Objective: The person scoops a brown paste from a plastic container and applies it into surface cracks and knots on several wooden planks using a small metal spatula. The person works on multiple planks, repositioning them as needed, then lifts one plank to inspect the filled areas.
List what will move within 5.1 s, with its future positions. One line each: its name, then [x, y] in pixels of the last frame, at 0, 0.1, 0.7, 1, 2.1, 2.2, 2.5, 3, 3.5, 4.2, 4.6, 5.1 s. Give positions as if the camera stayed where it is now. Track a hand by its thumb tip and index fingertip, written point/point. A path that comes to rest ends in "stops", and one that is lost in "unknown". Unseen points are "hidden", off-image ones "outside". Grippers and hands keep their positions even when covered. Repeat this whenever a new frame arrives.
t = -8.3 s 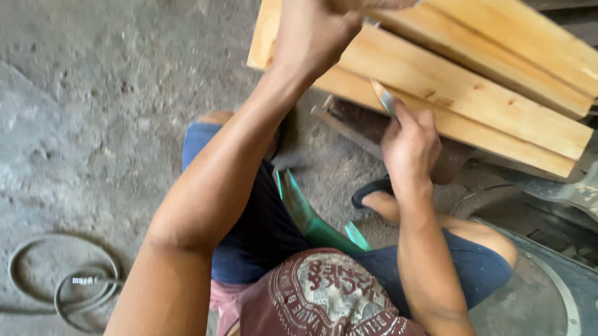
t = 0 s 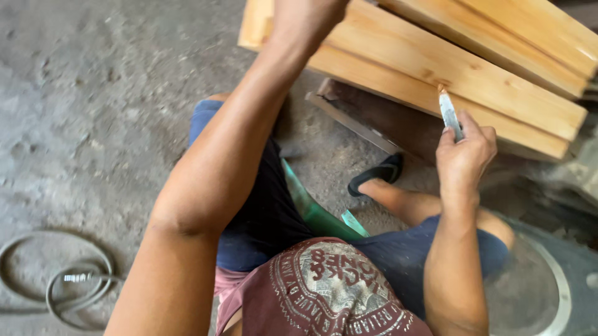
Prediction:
plastic container of brown paste: hidden hidden [494, 22] [496, 28] [518, 101] hidden hidden hidden hidden hidden [511, 90] [521, 100]
small metal spatula: [449, 114] [482, 118] [593, 129] [575, 146] [501, 211] [486, 203] [478, 166] [485, 149] [495, 161] [480, 175] [471, 157] [485, 167]
light wooden plank with stepped edge: [416, 75] [416, 75] [416, 75] [402, 77] [421, 79] stops
right hand: [448, 130]/[462, 110] [481, 136]/[492, 130] [582, 131]/[580, 135] [561, 155]/[557, 157] [500, 230]/[509, 224] [487, 218]/[494, 211] [483, 181]/[486, 168] [485, 168]/[488, 149] [500, 177]/[497, 163] [479, 190]/[488, 176] [459, 168]/[479, 152] [478, 181]/[485, 166]

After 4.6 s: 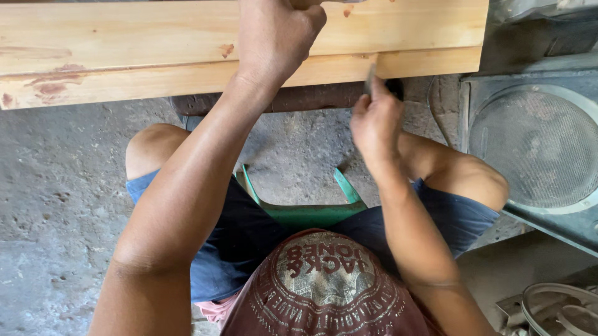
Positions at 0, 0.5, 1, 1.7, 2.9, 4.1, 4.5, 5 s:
plastic container of brown paste: [322, 2] [343, 4] [359, 8] [355, 19] [353, 19] outside [379, 13] [375, 17]
small metal spatula: [371, 79] [396, 77] [424, 68] [414, 72] [378, 81] [350, 38] [468, 76] [444, 57]
left hand: [310, 13]/[300, 28] [319, 15]/[312, 22] [326, 24]/[316, 10] [323, 33]/[311, 24] [319, 33]/[303, 28] [320, 25]/[305, 24] [348, 21]/[319, 16] [347, 23]/[319, 13]
right hand: [367, 98]/[376, 68] [398, 97]/[397, 76] [443, 86]/[430, 74] [431, 83]/[421, 73] [379, 108]/[396, 77] [362, 49]/[357, 33] [485, 93]/[477, 79] [461, 68]/[447, 62]

